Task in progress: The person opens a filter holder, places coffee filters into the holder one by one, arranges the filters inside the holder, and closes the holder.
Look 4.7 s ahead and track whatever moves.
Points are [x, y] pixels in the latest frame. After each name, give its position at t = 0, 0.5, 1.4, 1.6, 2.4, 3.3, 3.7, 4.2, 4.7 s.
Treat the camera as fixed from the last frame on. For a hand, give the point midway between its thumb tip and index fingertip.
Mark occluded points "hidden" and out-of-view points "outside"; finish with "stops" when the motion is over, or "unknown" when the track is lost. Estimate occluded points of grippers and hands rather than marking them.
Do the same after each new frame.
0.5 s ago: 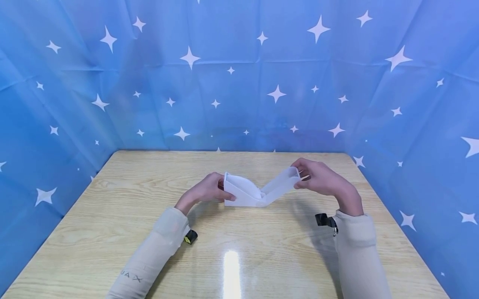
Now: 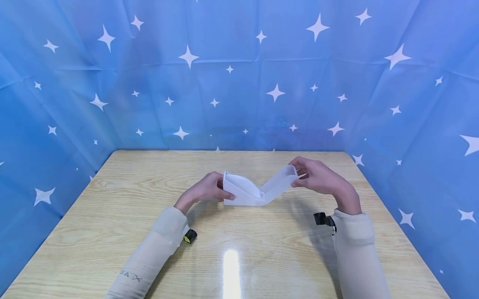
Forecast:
right hand: [295, 176] [291, 176] [284, 173] [282, 174] [277, 174] [271, 173] [270, 174] [267, 174] [264, 175]

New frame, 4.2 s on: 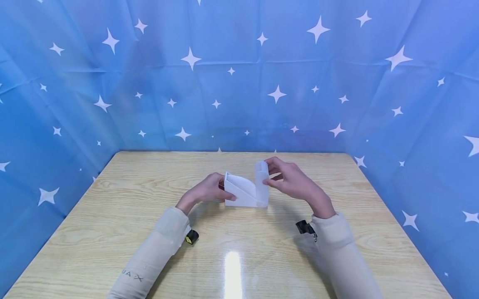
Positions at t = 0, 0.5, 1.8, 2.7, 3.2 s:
right hand: [268, 175] [265, 175] [255, 182] [253, 184] [252, 185]

